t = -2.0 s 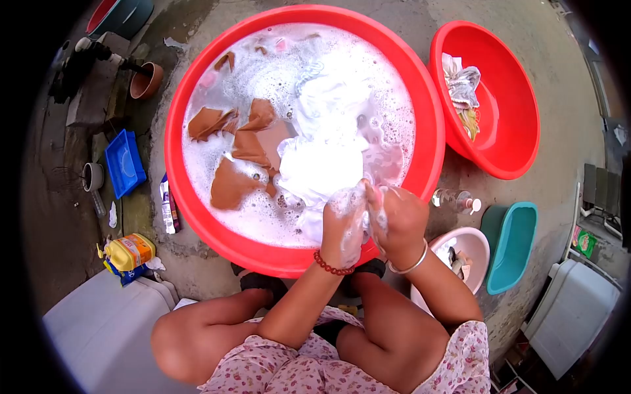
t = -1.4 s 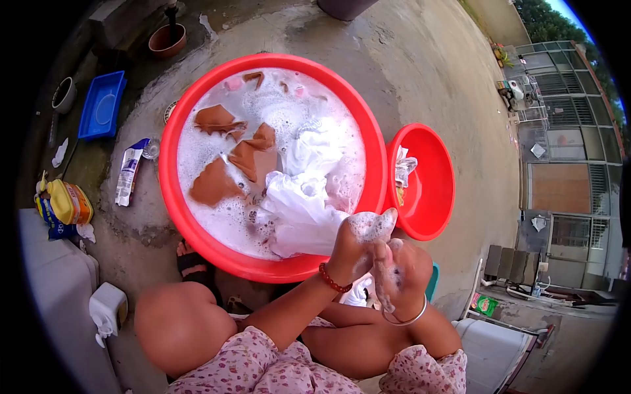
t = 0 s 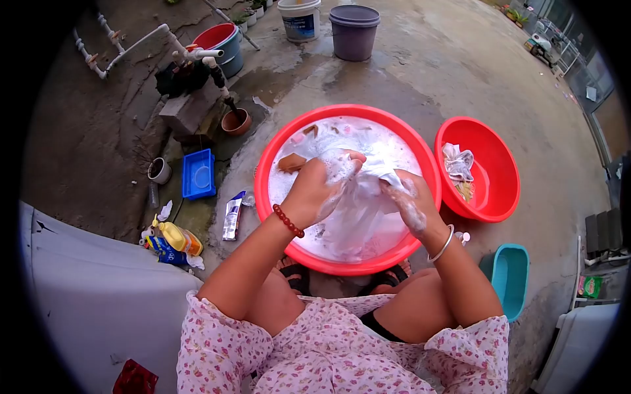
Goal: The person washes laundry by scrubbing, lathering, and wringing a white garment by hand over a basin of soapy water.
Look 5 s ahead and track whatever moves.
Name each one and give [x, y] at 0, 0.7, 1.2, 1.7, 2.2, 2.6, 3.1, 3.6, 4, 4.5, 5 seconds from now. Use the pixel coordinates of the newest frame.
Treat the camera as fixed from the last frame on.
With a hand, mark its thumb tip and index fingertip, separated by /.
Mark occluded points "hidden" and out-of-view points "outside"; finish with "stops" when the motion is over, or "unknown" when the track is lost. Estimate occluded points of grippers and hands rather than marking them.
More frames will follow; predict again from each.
white garment: [361, 197] [356, 195] [364, 195] [372, 222] [372, 204] [350, 199] [379, 198] [352, 199] [354, 202] [354, 212] [367, 206]
left hand: [359, 166]/[362, 160] [340, 143]/[348, 146] [362, 127]/[367, 142] [388, 157]/[386, 159] [367, 160]/[377, 167] [367, 161]/[380, 169] [361, 165]/[374, 171] [332, 155]/[328, 162] [339, 146]/[346, 160] [368, 169]/[376, 179] [368, 178]/[380, 185]
right hand: [380, 188]/[374, 184] [378, 184]/[376, 188] [398, 148]/[388, 146] [375, 144]/[384, 144] [370, 159]/[379, 156] [360, 181]/[366, 175] [394, 147]/[404, 166] [389, 170]/[391, 174] [379, 165]/[381, 173] [358, 184]/[374, 195] [366, 175]/[381, 182]

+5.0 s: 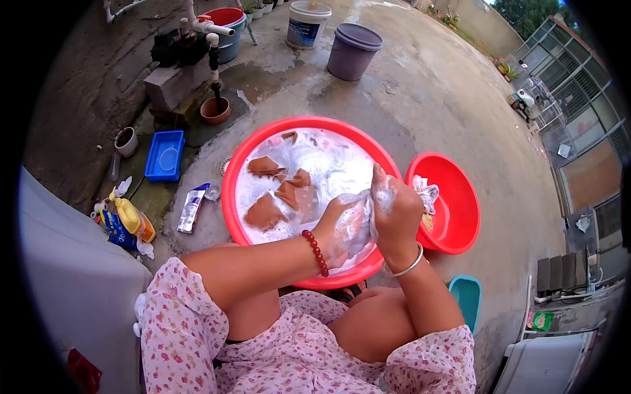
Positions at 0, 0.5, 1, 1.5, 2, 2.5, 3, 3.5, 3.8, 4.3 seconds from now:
white garment: [361, 219] [356, 217] [341, 214] [359, 215] [342, 224] [345, 220] [354, 220] [341, 198] [340, 196] [357, 221]
left hand: [365, 192]/[375, 200] [361, 188]/[369, 197] [360, 184]/[368, 193] [362, 183]/[371, 194] [356, 185]/[364, 195] [356, 189]/[366, 192] [360, 188]/[370, 197] [357, 186]/[363, 190] [351, 185]/[359, 195] [363, 187]/[372, 191]
right hand: [368, 187]/[379, 197] [361, 182]/[372, 200] [349, 193]/[361, 208] [365, 177]/[379, 193] [350, 185]/[363, 201] [354, 187]/[365, 204] [352, 178]/[364, 197] [345, 191]/[358, 207] [337, 195]/[351, 210] [362, 174]/[374, 192]

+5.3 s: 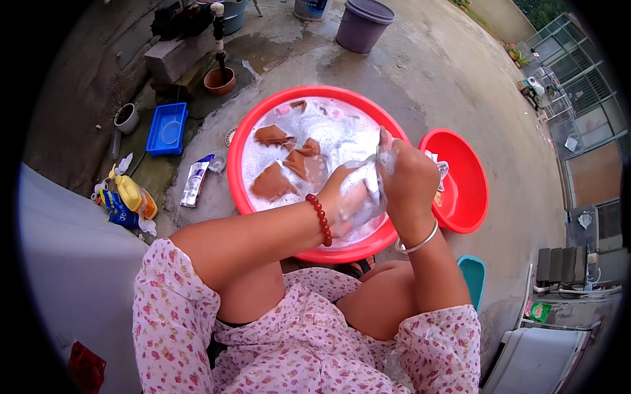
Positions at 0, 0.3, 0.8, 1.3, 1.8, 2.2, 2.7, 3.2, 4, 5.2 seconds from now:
white garment: [369, 195] [364, 186] [385, 193] [375, 194] [354, 212] [364, 208] [368, 206] [373, 203] [352, 202] [369, 195]
left hand: [380, 166]/[388, 171] [368, 148]/[382, 160] [405, 152]/[397, 147] [385, 156]/[387, 156] [379, 151]/[384, 154] [379, 167]/[385, 161] [388, 165]/[396, 167] [385, 163]/[392, 171] [374, 159]/[381, 161] [379, 165]/[389, 164]
right hand: [373, 147]/[388, 166] [373, 151]/[391, 165] [436, 127]/[426, 160] [387, 143]/[396, 160] [373, 150]/[383, 170] [376, 151]/[386, 171] [382, 148]/[392, 168] [380, 152]/[393, 171] [365, 164]/[379, 177] [379, 149]/[391, 162]

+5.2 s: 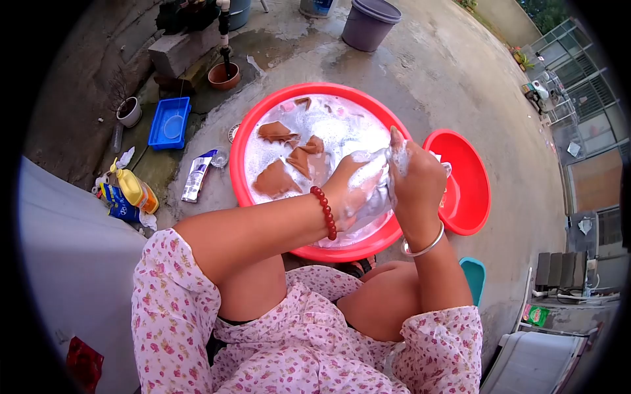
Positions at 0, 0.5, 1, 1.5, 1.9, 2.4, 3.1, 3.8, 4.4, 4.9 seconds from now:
white garment: [375, 195] [364, 196] [374, 194] [385, 188] [386, 188] [395, 190] [371, 201] [366, 181] [377, 197] [365, 201]
left hand: [386, 165]/[396, 164] [385, 164]/[394, 167] [387, 155]/[396, 163] [392, 140]/[402, 144] [392, 136]/[395, 137] [399, 166]/[403, 167] [394, 160]/[397, 168] [385, 158]/[390, 166] [385, 168]/[392, 170] [378, 158]/[387, 164]
right hand: [386, 149]/[398, 163] [375, 160]/[387, 174] [387, 147]/[396, 161] [436, 133]/[423, 159] [423, 149]/[425, 168] [409, 156]/[413, 170] [385, 166]/[398, 179] [376, 170]/[387, 183] [388, 156]/[398, 166] [375, 163]/[383, 173]

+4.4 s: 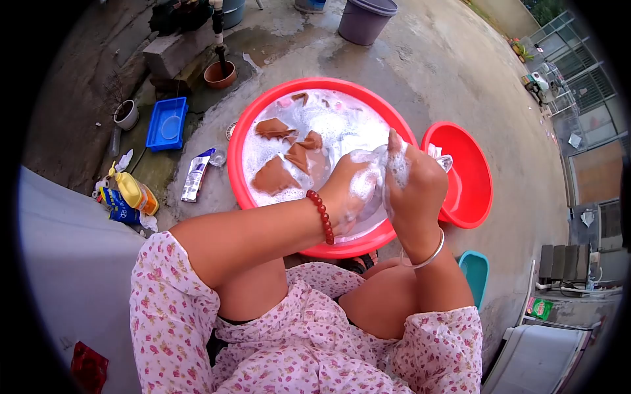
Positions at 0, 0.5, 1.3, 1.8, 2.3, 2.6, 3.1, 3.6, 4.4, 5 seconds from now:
white garment: [375, 192] [362, 197] [357, 188] [371, 194] [353, 179] [364, 195] [358, 193] [386, 189] stops
left hand: [383, 162]/[390, 163] [375, 152]/[384, 158] [372, 149]/[381, 156] [371, 145]/[380, 146] [375, 151]/[381, 155] [373, 149]/[381, 148] [374, 150]/[376, 154] [391, 146]/[397, 149] [390, 106]/[391, 118] [392, 137]/[391, 135]
right hand: [384, 150]/[395, 160] [372, 157]/[380, 167] [366, 163]/[377, 169] [380, 153]/[390, 156] [364, 169]/[376, 174] [373, 158]/[384, 166] [364, 169]/[378, 173] [399, 136]/[405, 157] [429, 136]/[429, 165] [452, 129]/[410, 160]

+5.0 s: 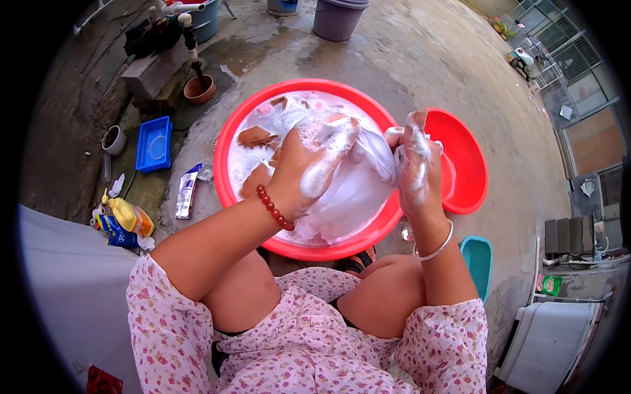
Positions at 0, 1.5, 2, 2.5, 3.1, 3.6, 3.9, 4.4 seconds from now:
white garment: [357, 185] [348, 180] [332, 194] [345, 191] [345, 193] [350, 192] stops
left hand: [356, 133]/[358, 131] [346, 120]/[347, 126] [359, 147]/[363, 141] [352, 142]/[357, 139] [352, 143]/[356, 152] [348, 146]/[354, 149] [352, 148]/[358, 151] [336, 119]/[357, 133]
right hand: [421, 114]/[383, 154] [390, 130]/[389, 145] [341, 154]/[363, 181] [354, 138]/[371, 160] [350, 142]/[367, 161] [350, 140]/[365, 156] [354, 138]/[369, 158] [383, 120]/[386, 156]

